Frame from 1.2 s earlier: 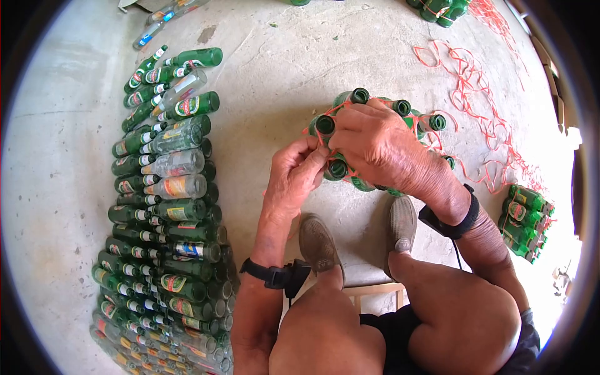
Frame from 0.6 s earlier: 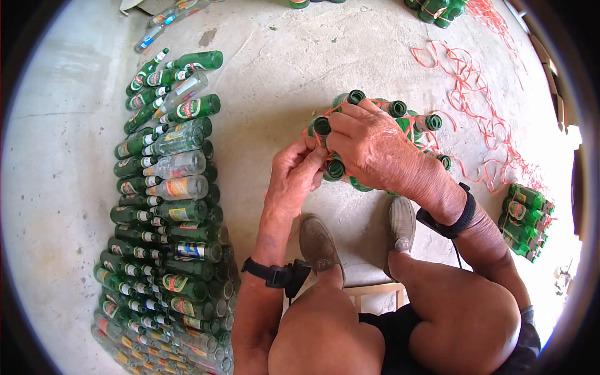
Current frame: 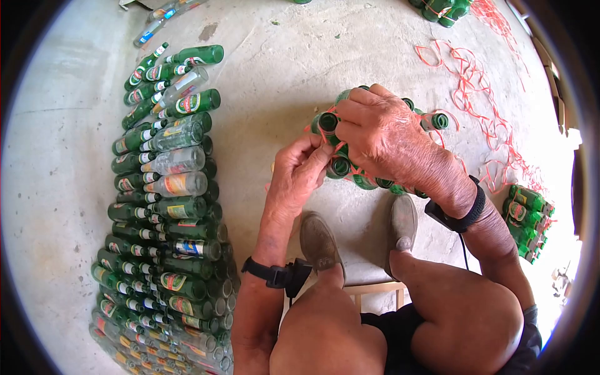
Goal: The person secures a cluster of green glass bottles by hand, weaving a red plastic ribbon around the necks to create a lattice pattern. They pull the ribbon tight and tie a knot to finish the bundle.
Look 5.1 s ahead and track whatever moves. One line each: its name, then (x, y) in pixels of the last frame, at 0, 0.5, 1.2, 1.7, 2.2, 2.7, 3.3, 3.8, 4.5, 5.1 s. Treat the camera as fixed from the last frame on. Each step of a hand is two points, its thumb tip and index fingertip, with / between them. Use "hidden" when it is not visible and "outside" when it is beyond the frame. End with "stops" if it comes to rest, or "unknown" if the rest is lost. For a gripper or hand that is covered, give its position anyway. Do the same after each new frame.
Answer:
red plastic ribbon: (334, 151) (335, 152) (336, 152) (346, 149) (346, 146) (345, 146) (348, 141) (354, 137) (359, 137) (359, 135)
left hand: (329, 146)/(333, 147) (327, 146)/(331, 149) (328, 144)/(333, 144) (329, 144)/(331, 147) (319, 149)/(325, 152) (316, 150)/(321, 148) (324, 149)/(333, 146) (342, 143)/(340, 149) stops
right hand: (352, 147)/(352, 136) (353, 150)/(349, 144) (357, 147)/(347, 145) (372, 144)/(371, 142) (365, 136)/(374, 133) (365, 134)/(370, 132) (372, 123)/(381, 124) (372, 122)/(384, 125) (388, 127)/(384, 127) (386, 124)/(383, 122)

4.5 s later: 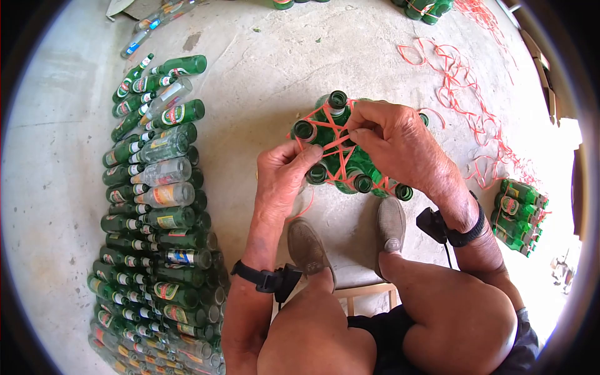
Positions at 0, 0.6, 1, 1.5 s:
left hand: (317, 150)/(317, 152) (317, 150)/(317, 152) (319, 149)/(318, 152) (305, 154)/(301, 164)

